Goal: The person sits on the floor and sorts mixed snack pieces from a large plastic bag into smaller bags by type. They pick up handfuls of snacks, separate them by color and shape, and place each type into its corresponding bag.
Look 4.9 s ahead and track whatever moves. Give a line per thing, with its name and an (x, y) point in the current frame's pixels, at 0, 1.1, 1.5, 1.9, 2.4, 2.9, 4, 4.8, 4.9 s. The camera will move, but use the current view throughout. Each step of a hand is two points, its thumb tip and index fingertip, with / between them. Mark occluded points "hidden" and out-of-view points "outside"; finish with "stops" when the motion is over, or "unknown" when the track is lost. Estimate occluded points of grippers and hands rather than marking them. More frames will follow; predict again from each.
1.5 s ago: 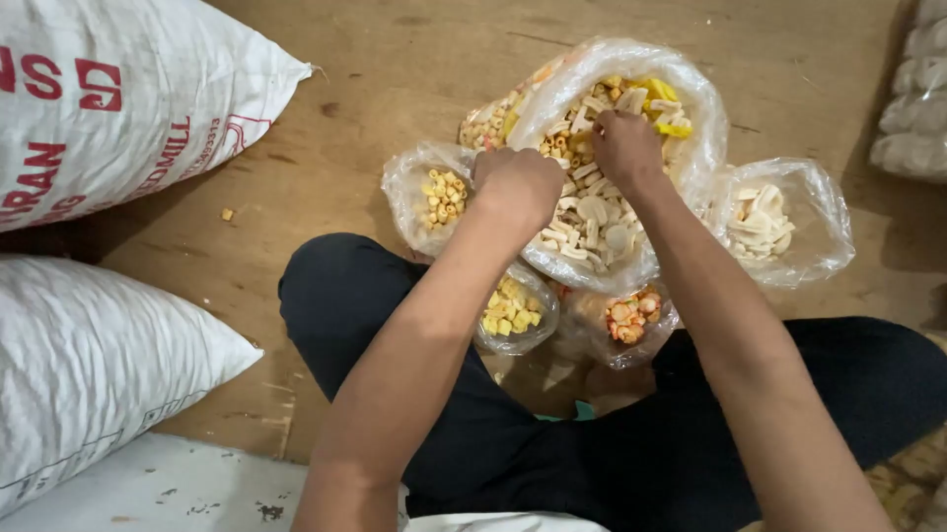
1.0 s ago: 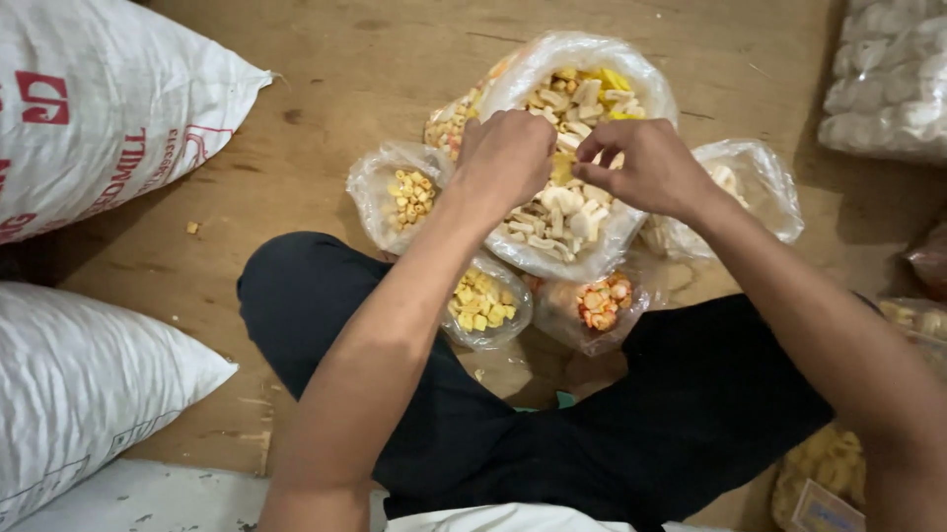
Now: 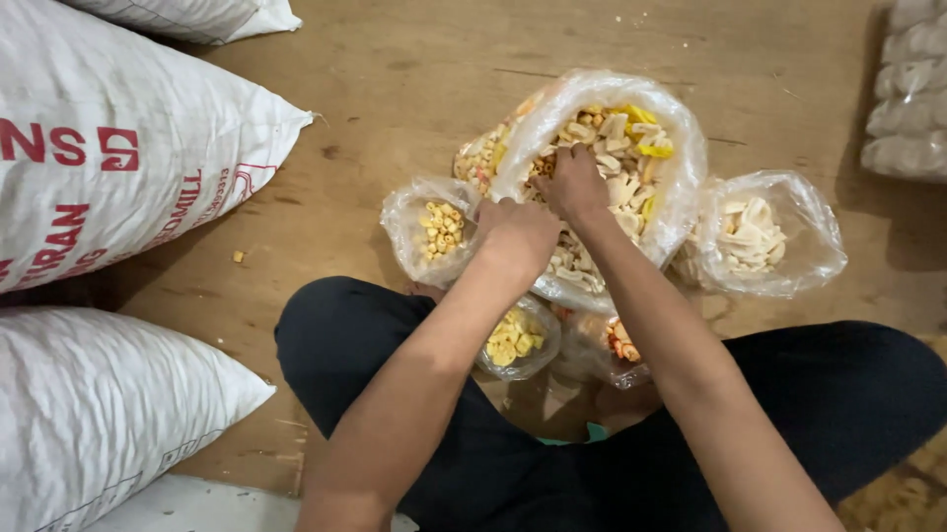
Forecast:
small bunch of pale snack pieces: hidden hidden (625, 225) (637, 231) (693, 212) hidden hidden hidden hidden
handful of yellow snack pieces: hidden hidden hidden hidden hidden hidden hidden (613, 187) (631, 197)
left hand: (530, 241)/(534, 247) (517, 224)/(525, 230) (611, 230)/(606, 231) (629, 248)/(610, 231) (496, 231)/(490, 221) (532, 257)/(534, 266) (572, 301)/(564, 297) (551, 215)/(566, 202) (560, 220)/(573, 203)
right hand: (536, 185)/(560, 159) (547, 197)/(551, 188) (611, 243)/(606, 216) (605, 231)/(608, 219) (663, 230)/(666, 211) (759, 228)/(785, 200) (524, 193)/(553, 165) (588, 208)/(586, 193) (607, 217)/(599, 200)

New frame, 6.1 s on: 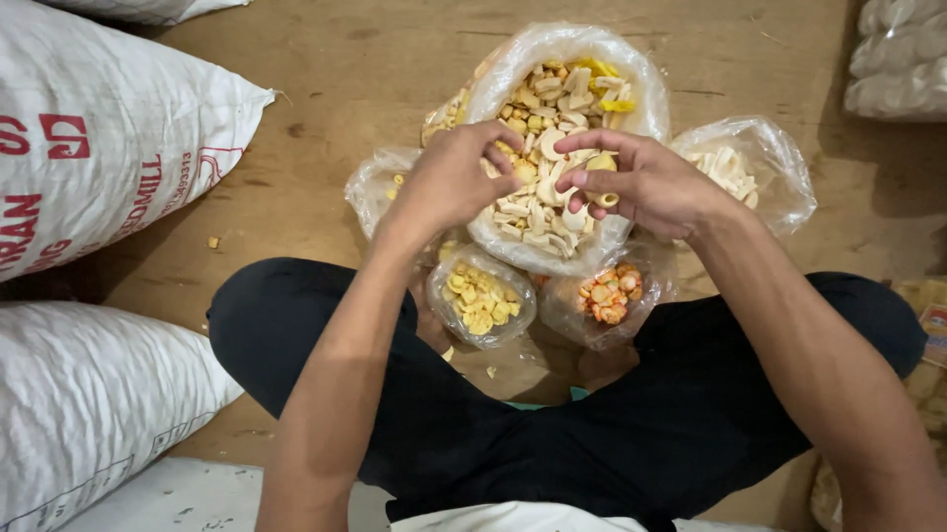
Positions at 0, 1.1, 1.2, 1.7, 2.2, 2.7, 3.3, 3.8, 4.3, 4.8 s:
handful of yellow snack pieces: (601, 177) (577, 170) (574, 176) (573, 174) (578, 169) (572, 187) (573, 164) (513, 274) hidden hidden
left hand: (513, 189)/(524, 156) (559, 200)/(568, 163) (564, 203)/(576, 161) (564, 202)/(555, 183) (475, 160)/(474, 148) (576, 202)/(577, 187) (434, 170)/(430, 195) (456, 178)/(436, 169) (470, 155)/(457, 152) (459, 150)/(441, 138)
right hand: (577, 180)/(560, 145) (584, 171)/(557, 153) (574, 163)/(557, 153) (574, 152)/(555, 150) (585, 148)/(565, 150) (590, 144)/(560, 155) (585, 151)/(567, 156) (520, 286)/(497, 244) (533, 187)/(530, 164) (493, 75)/(511, 81)

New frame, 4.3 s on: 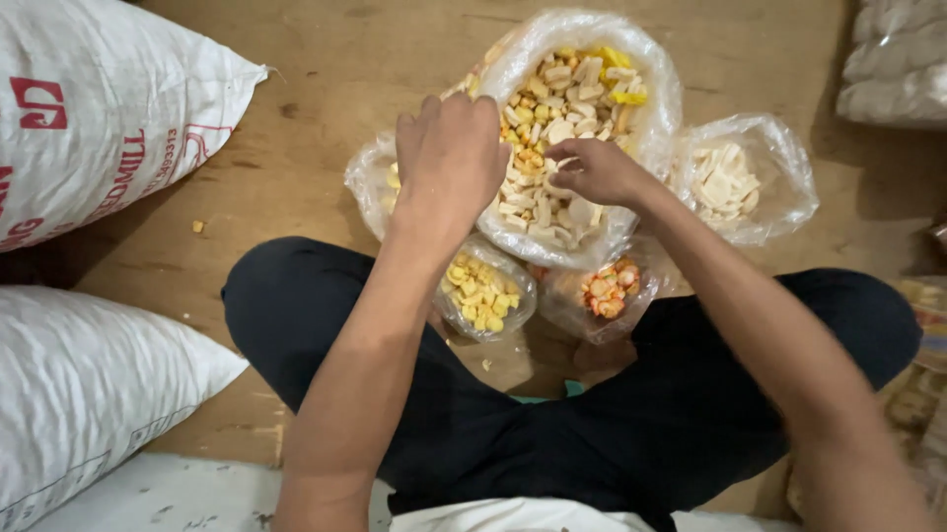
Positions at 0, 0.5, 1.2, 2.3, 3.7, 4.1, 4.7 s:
handful of yellow and cream snack pieces: hidden hidden hidden (632, 166) (643, 146) (658, 137) (655, 149)
left hand: (495, 141)/(482, 137) (486, 135)/(466, 122) (501, 138)/(480, 117) (620, 164)/(606, 145) (626, 151)/(612, 158) (615, 164)/(591, 130) (573, 150)/(559, 108)
right hand: (549, 178)/(544, 155) (510, 61)/(524, 69) (496, 158)/(494, 131) (611, 182)/(608, 156) (630, 145)/(616, 111) (643, 137)/(636, 105) (642, 148)/(627, 118)

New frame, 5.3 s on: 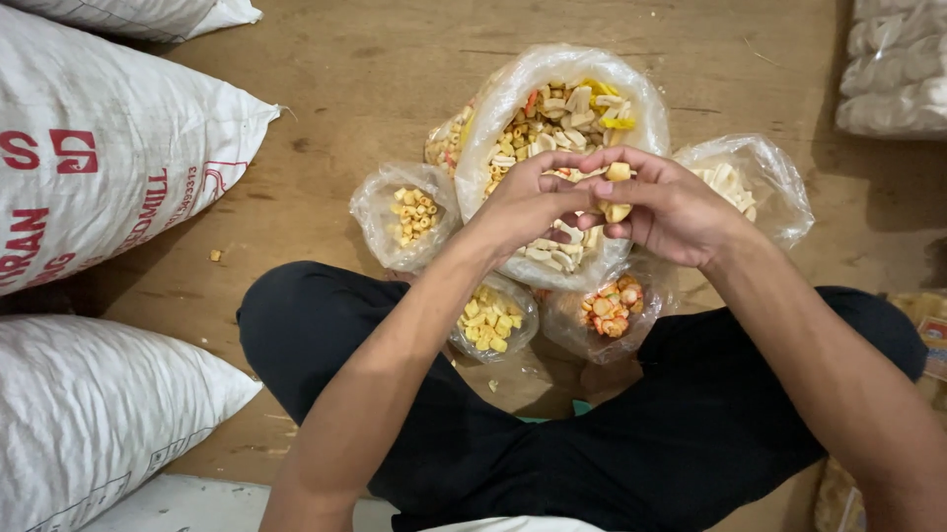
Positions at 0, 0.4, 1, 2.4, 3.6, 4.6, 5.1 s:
handful of yellow and cream snack pieces: (616, 191) (658, 172) (651, 206) (605, 212) (608, 204) (597, 199) (578, 219)
flat yellow snack piece: hidden hidden hidden (599, 215) (597, 212) (529, 308) hidden
left hand: (602, 200)/(590, 164) (585, 191)/(574, 145) (604, 181)/(594, 145) (545, 263)/(557, 216) (472, 230)/(457, 196) (540, 299)/(534, 268) (565, 232)/(577, 202)
right hand: (597, 186)/(579, 163) (635, 170)/(625, 145) (623, 205)/(620, 199) (600, 186)/(581, 182) (616, 200)/(585, 177) (599, 198)/(571, 187) (591, 233)/(550, 210)

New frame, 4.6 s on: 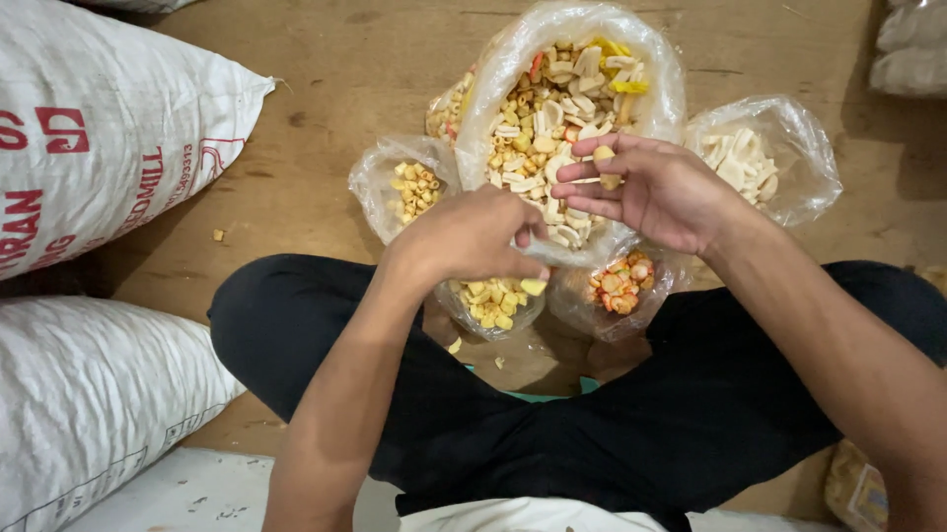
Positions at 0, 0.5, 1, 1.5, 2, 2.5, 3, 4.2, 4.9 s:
handful of yellow and cream snack pieces: (607, 167) (586, 189) (582, 186) (578, 183) hidden hidden hidden hidden hidden
handful of yellow snacks and white sticks: hidden hidden hidden hidden hidden hidden hidden (517, 121) (605, 127)
left hand: (544, 275)/(538, 242) (571, 204)/(584, 170) (462, 197)/(462, 181) (593, 209)/(589, 182) (417, 182)/(434, 200) (463, 211)/(442, 185) (455, 205)/(440, 181) (459, 186)/(457, 171) (590, 171)/(584, 138)
right hand: (608, 166)/(578, 154) (599, 204)/(555, 180) (601, 192)/(563, 155) (586, 180)/(559, 142) (639, 97)/(606, 98) (545, 167)/(533, 142) (538, 155)/(533, 155) (501, 142)/(493, 123) (610, 105)/(586, 88)

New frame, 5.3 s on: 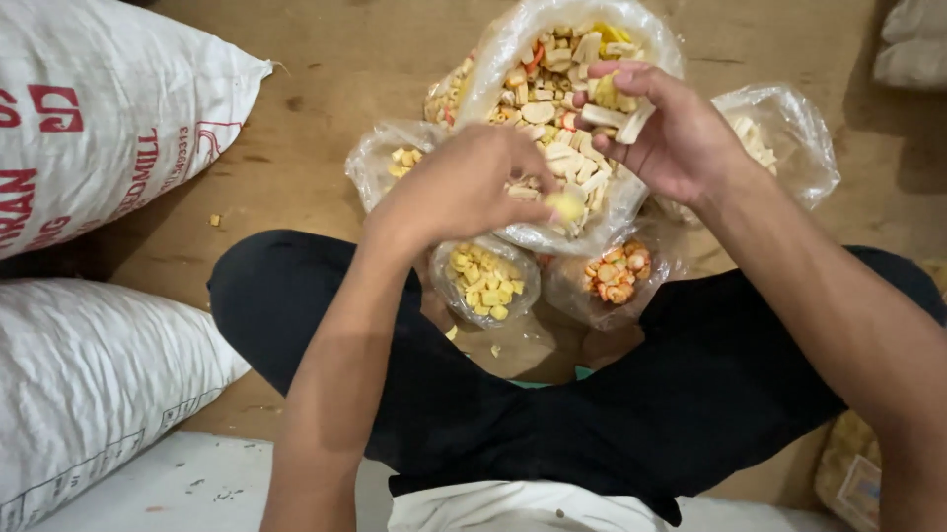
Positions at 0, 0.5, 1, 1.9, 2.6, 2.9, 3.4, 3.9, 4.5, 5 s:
handful of yellow snacks and white sticks: (616, 109) (600, 137) (595, 150) (604, 154) (586, 187) (589, 178) (593, 155) (583, 169) (589, 158) (662, 127)
left hand: (554, 214)/(552, 200) (560, 171)/(562, 144) (578, 158)/(570, 117) (543, 189)/(563, 128) (547, 194)/(544, 185) (510, 177)/(516, 167) (507, 134)/(513, 116) (599, 166)/(590, 155) (509, 162)/(505, 142) (593, 155)/(589, 137)
right hand: (610, 83)/(595, 77) (609, 111)/(578, 99) (586, 118)/(564, 120) (606, 149)/(574, 125) (581, 190)/(544, 172) (580, 178)/(543, 161) (595, 89)/(553, 132) (585, 96)/(540, 125) (584, 104)/(553, 133) (673, 75)/(628, 94)

